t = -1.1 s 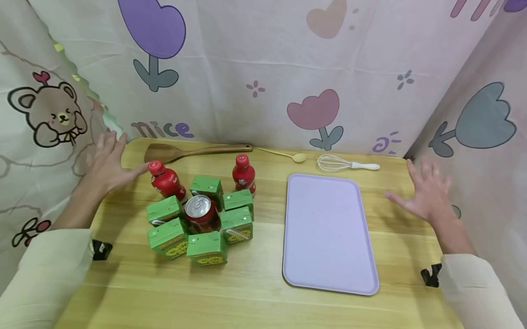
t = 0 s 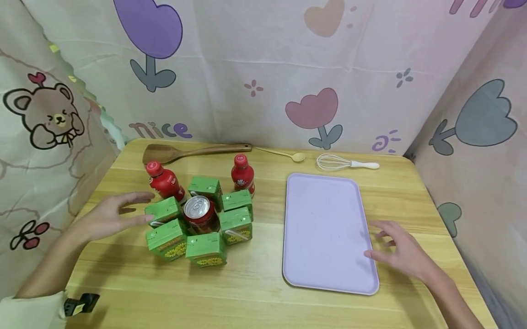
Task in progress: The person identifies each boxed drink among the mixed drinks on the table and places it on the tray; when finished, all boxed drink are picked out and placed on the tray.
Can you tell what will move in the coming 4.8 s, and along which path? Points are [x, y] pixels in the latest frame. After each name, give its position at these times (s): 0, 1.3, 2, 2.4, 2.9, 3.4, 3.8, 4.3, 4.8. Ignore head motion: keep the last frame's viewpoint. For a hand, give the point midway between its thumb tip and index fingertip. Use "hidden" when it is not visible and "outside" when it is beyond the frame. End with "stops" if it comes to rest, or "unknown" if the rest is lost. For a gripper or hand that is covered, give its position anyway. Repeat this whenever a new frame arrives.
green drink carton: [165, 214] [164, 212] [161, 211] [158, 207] [156, 201] [152, 190] [178, 179] [217, 160] [266, 151]
left hand: [143, 207] [156, 214] [150, 212] [147, 205] [142, 194] [137, 182] [165, 168] [209, 150] [263, 141]
right hand: [364, 239] [365, 270] stops

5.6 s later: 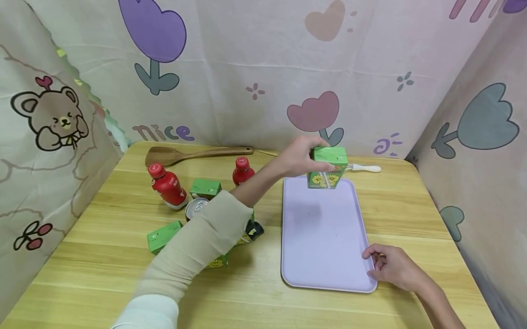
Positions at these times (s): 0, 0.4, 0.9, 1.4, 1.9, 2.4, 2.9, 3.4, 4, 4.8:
green drink carton: [328, 168] [339, 173] [336, 178] stops
left hand: [328, 161] [340, 165] [337, 169] [339, 169] [344, 168] [344, 166] [361, 162] [313, 153] [221, 155] [206, 185]

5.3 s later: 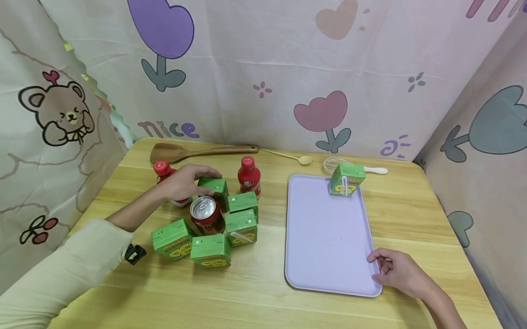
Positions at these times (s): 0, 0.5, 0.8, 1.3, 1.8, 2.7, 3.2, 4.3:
green drink carton: [214, 191] [216, 189] [216, 189] [216, 187] [216, 182] [211, 162] [213, 147] [290, 149]
left hand: [210, 185] [210, 184] [212, 185] [212, 181] [212, 172] [204, 149] [208, 133] [290, 133]

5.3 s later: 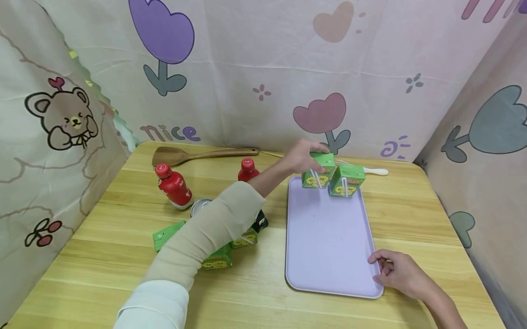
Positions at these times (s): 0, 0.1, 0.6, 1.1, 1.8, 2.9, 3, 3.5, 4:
left hand: [324, 163] [323, 165] [323, 172] [322, 170] [323, 155] [251, 189] [246, 191] [239, 202] [236, 204]

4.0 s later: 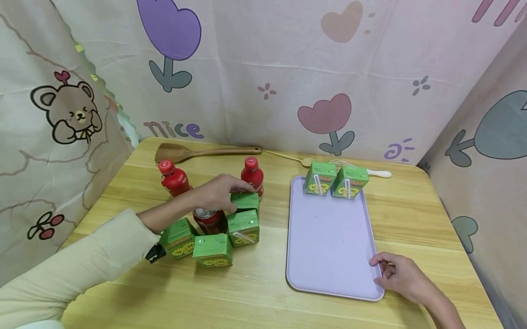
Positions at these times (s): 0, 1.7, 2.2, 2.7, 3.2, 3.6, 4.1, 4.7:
green drink carton: [247, 203] [252, 199] [261, 196] [281, 192] [307, 192] [327, 196] [343, 202] [352, 207]
left hand: [238, 203] [248, 192] [258, 189] [280, 183] [308, 184] [328, 188] [347, 197] [357, 201]

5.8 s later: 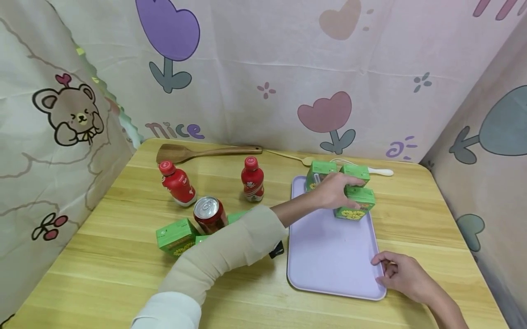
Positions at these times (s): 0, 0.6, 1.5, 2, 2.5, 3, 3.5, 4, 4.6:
green drink carton: [237, 218] [237, 218] [237, 218] [241, 224] [241, 223] [244, 221] [248, 214] [254, 205] [282, 197]
left hand: [360, 195] [324, 204] [250, 220] [246, 223] [247, 222] [248, 220] [251, 212] [258, 200] [287, 191]

